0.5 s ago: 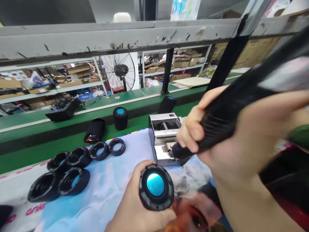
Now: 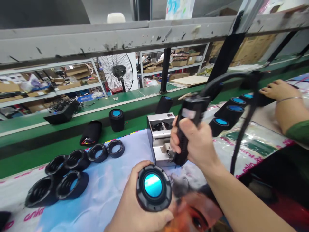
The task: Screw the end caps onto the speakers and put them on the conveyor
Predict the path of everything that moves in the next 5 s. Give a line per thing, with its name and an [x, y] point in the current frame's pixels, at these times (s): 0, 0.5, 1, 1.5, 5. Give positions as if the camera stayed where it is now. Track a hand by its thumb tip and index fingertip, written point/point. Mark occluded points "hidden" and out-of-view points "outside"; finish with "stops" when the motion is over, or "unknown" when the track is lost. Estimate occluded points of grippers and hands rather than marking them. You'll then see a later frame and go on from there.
black electric screwdriver: [188, 129] hidden hidden hidden [141, 113]
black cylindrical speaker: [153, 189] [152, 176] [146, 178] [155, 180] [66, 142]
black cylindrical speaker: [116, 120] [116, 120] [116, 120] [116, 120] [73, 171]
black ring end cap: [153, 188] [149, 180] [141, 184] [152, 185] hidden
left hand: [171, 211]/[148, 164] [172, 206]/[155, 165] [178, 209]/[158, 167] [177, 218]/[157, 166] [78, 187]/[63, 145]

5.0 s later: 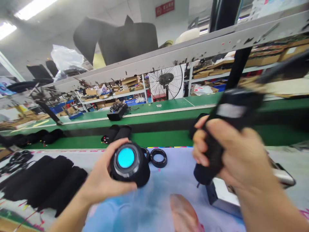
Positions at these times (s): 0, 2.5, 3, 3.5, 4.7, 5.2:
black electric screwdriver: [223, 135] hidden hidden hidden outside hidden
black cylindrical speaker: [131, 165] [162, 231] [162, 231] outside outside outside
black ring end cap: [158, 157] [161, 228] [160, 229] [159, 231] outside outside
left hand: [138, 183]/[128, 141] outside/[156, 196] outside/[159, 199] outside/[158, 198] outside/[214, 203] outside/[213, 203]

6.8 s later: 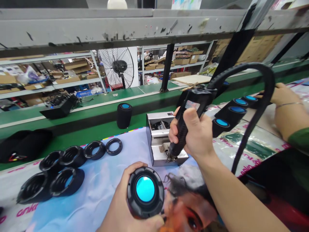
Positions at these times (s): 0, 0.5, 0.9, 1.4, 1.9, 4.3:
black electric screwdriver: [188, 119] [218, 116] [207, 114] hidden [198, 120] hidden
black cylindrical speaker: [145, 194] [145, 194] [146, 193] [145, 194] [145, 193] [139, 191]
black ring end cap: [145, 192] [146, 191] [146, 191] [146, 192] [145, 191] [139, 189]
left hand: [164, 215]/[144, 166] [163, 220]/[146, 167] [163, 225]/[149, 170] [164, 223]/[151, 172] [164, 223]/[146, 168] [165, 225]/[147, 168]
right hand: [186, 106]/[176, 118] [251, 102]/[193, 112] unknown

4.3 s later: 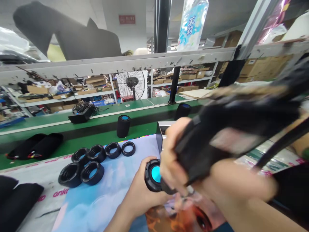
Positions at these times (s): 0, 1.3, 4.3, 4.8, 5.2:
black electric screwdriver: [222, 139] [178, 113] [164, 112] [134, 151] [142, 150]
black cylindrical speaker: [155, 177] [161, 181] [73, 140] stops
black cylindrical speaker: [124, 126] [124, 126] [107, 113] [106, 187] [107, 191]
black ring end cap: [155, 175] [160, 179] hidden hidden hidden
left hand: [177, 199]/[161, 162] [178, 203]/[163, 168] [112, 160]/[99, 135] [121, 215]/[109, 175] [136, 208]/[113, 173]

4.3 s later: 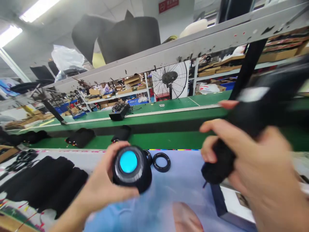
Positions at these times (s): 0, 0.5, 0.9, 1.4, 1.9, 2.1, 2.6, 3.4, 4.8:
black electric screwdriver: [241, 132] [168, 167] [182, 177] outside [204, 230] [197, 229] [200, 231] hidden hidden
black ring end cap: [161, 162] [158, 164] [162, 165] [165, 191] outside outside outside outside outside
left hand: [140, 187]/[128, 145] outside/[137, 190] outside/[142, 192] outside outside/[159, 193] outside/[161, 195] outside/[166, 202] outside/[163, 202] outside/[222, 220]
right hand: [194, 125]/[202, 118] [154, 165]/[157, 153] [159, 179]/[166, 159] outside/[161, 211] outside/[174, 199] outside/[170, 199] outside/[172, 207] unknown

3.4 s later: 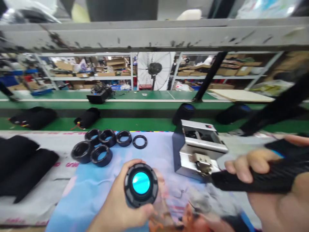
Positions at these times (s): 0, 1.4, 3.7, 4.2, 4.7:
black electric screwdriver: [266, 173] hidden hidden hidden [255, 138]
black cylindrical speaker: [141, 186] [182, 191] [174, 182] [171, 184] [185, 189]
black ring end cap: [141, 184] [181, 189] [174, 181] [170, 182] [184, 188]
left hand: [157, 208]/[142, 164] [199, 218]/[180, 169] [210, 230]/[184, 170] outside/[186, 170] [214, 221]/[184, 169]

